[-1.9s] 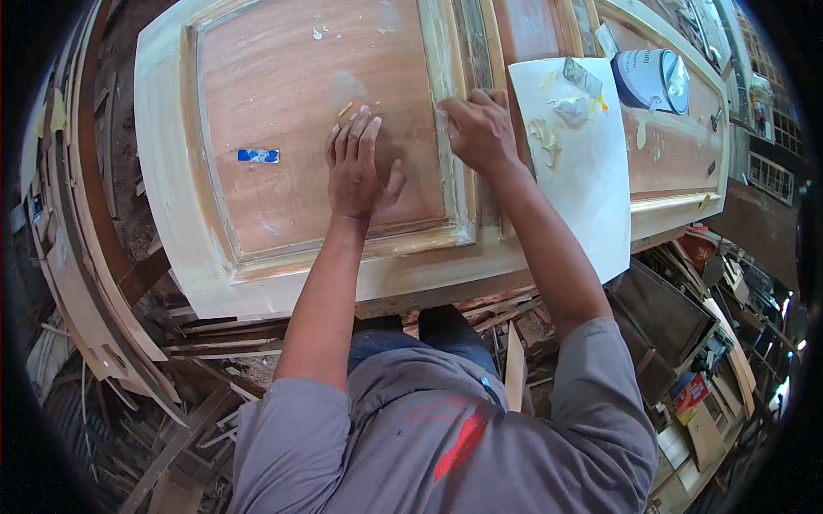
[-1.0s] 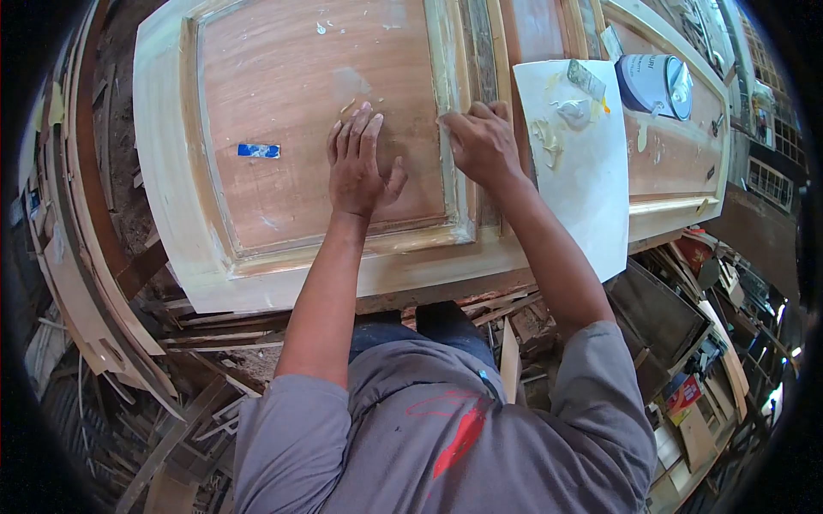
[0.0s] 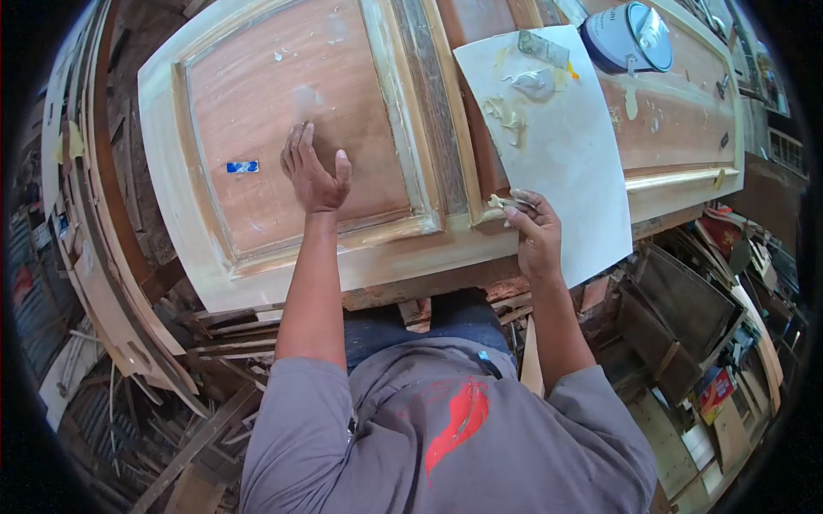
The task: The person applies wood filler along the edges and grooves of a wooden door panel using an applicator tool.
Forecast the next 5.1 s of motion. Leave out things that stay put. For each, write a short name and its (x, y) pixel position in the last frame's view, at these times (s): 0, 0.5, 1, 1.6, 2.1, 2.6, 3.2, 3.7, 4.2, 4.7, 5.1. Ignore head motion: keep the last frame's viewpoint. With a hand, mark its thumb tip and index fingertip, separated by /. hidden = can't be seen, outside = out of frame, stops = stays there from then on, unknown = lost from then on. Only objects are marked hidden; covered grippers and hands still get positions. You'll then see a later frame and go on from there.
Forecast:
small putty applicator: (511, 204) (488, 227) (466, 239) (422, 223) (356, 232) (414, 222) (313, 242) (403, 228) (294, 249) (436, 286) (571, 247)
left hand: (342, 151)/(311, 124) (341, 147)/(310, 123) (340, 151)/(310, 125) (336, 162)/(310, 125) (321, 198)/(310, 154) (264, 255)/(261, 220) (253, 257)/(247, 221) (237, 268)/(230, 237) (233, 276)/(225, 245) (274, 281)/(272, 255) (441, 270)/(443, 251)
right hand: (508, 210)/(511, 193) (485, 234)/(485, 221) (460, 244)/(459, 236) (420, 223)/(422, 215) (354, 234)/(353, 226) (413, 218)/(414, 213) (315, 243)/(312, 238) (402, 224)/(406, 220) (294, 251)/(292, 246) (438, 288)/(444, 278) (577, 251)/(578, 240)

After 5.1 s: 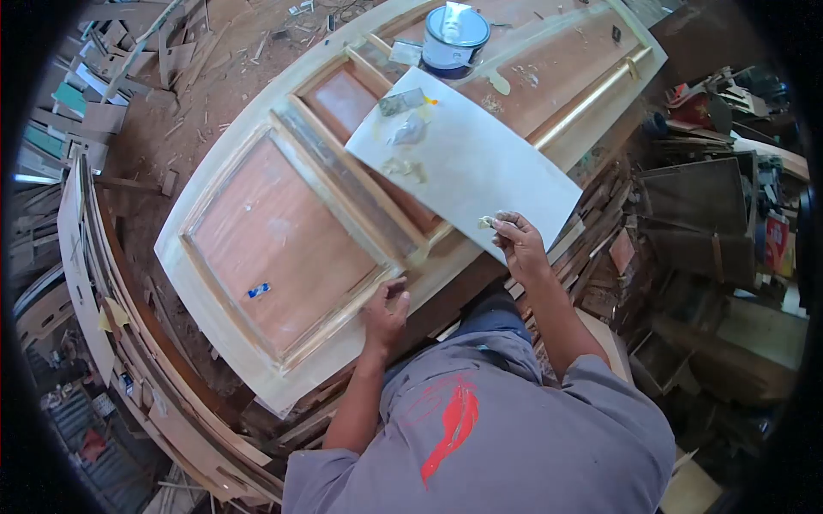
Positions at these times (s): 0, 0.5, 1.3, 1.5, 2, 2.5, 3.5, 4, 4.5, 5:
small putty applicator: (492, 224) (557, 205) (640, 171) (634, 141) (612, 79) (573, 152) (558, 141) (442, 117) (363, 64) (345, 68)
white mixing board: (463, 162) (459, 173) (546, 177) (543, 164) (541, 144) (555, 125) (557, 113) stops
left hand: (406, 294)/(402, 281) (467, 236)/(455, 234) (465, 239)/(442, 221) (477, 217)/(446, 192) (538, 186)/(503, 159) (537, 191)/(538, 167) (535, 193)/(537, 169) (357, 198)/(333, 192) (316, 199)/(286, 200) (313, 196)/(287, 200)
right hand: (498, 223)/(497, 215) (555, 206)/(555, 202) (639, 169)/(638, 164) (631, 138)/(630, 133) (610, 80)/(605, 74) (576, 151)/(574, 147) (556, 142)/(554, 136) (439, 119)/(435, 115) (366, 66)/(362, 66) (355, 73)/(351, 73)

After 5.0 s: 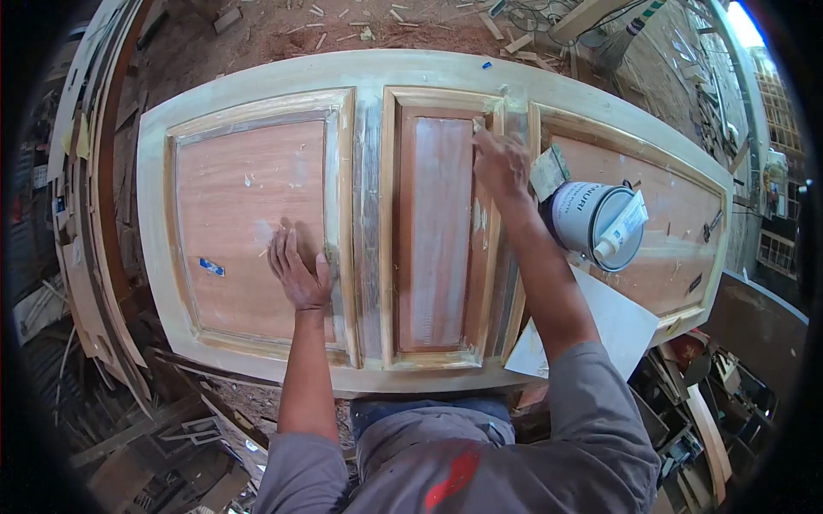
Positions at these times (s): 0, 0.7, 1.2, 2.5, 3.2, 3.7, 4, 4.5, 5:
small putty applicator: (478, 127) (482, 125) (478, 198) (474, 253) (495, 201) (492, 152) (482, 123) (480, 189) (487, 122)
right hand: (482, 144)/(478, 141) (488, 127)/(480, 115) (486, 207)/(480, 200) (480, 255)/(476, 252) (489, 205)/(491, 198) (493, 154)/(489, 143) (489, 123)/(479, 110) (497, 206)/(481, 189) (495, 127)/(488, 115)

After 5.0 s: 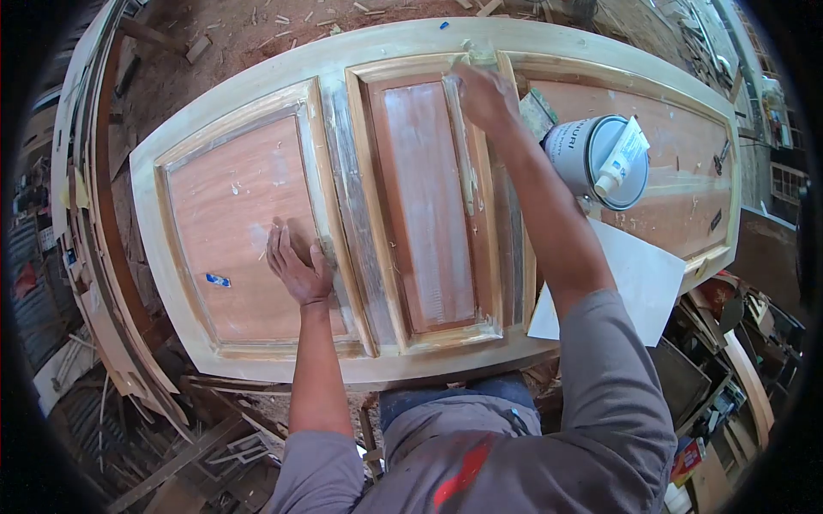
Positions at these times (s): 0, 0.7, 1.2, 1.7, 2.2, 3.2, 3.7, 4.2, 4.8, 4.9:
small putty applicator: (454, 78) (468, 185) (491, 265) (517, 286) (522, 285) (528, 284) (513, 247) (496, 271) (473, 248) (475, 269)
left hand: (313, 244)/(285, 225) (314, 245)/(287, 225) (331, 238)/(303, 218) (457, 106)/(447, 68) (467, 95)/(443, 54) (473, 158)/(477, 105) (426, 300)/(430, 266) (341, 308)/(320, 290) (315, 279)/(281, 262) (314, 278)/(282, 262)
right hand: (463, 82)/(454, 72) (475, 188)/(468, 181) (492, 269)/(490, 262) (515, 295)/(515, 291) (522, 293)/(521, 291) (527, 293)/(527, 287) (513, 250)/(514, 243) (493, 278)/(495, 265) (475, 256)/(469, 247) (478, 277)/(470, 268)

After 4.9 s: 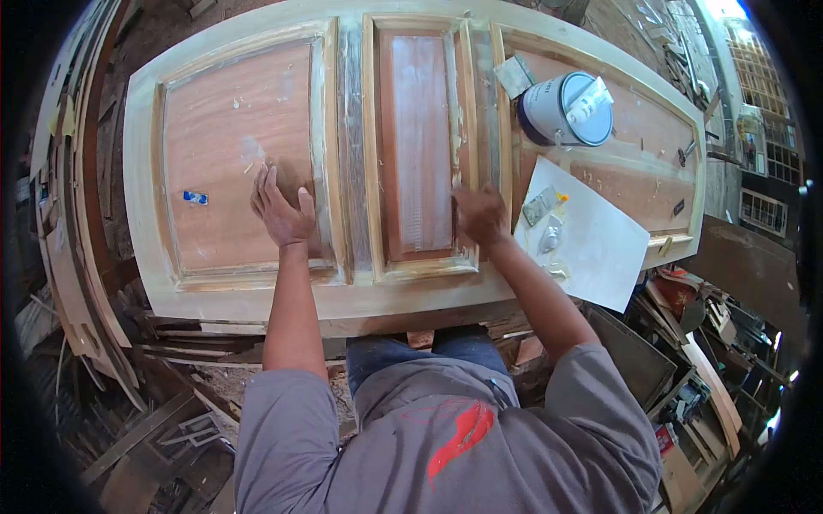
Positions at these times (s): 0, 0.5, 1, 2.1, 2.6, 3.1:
small putty applicator: (457, 193) (481, 145) (458, 140) (456, 103) (459, 226) (456, 66)
right hand: (459, 201)/(452, 191) (476, 145)/(475, 138) (463, 146)/(456, 133) (459, 109)/(450, 96) (468, 227)/(457, 220) (465, 72)/(451, 60)

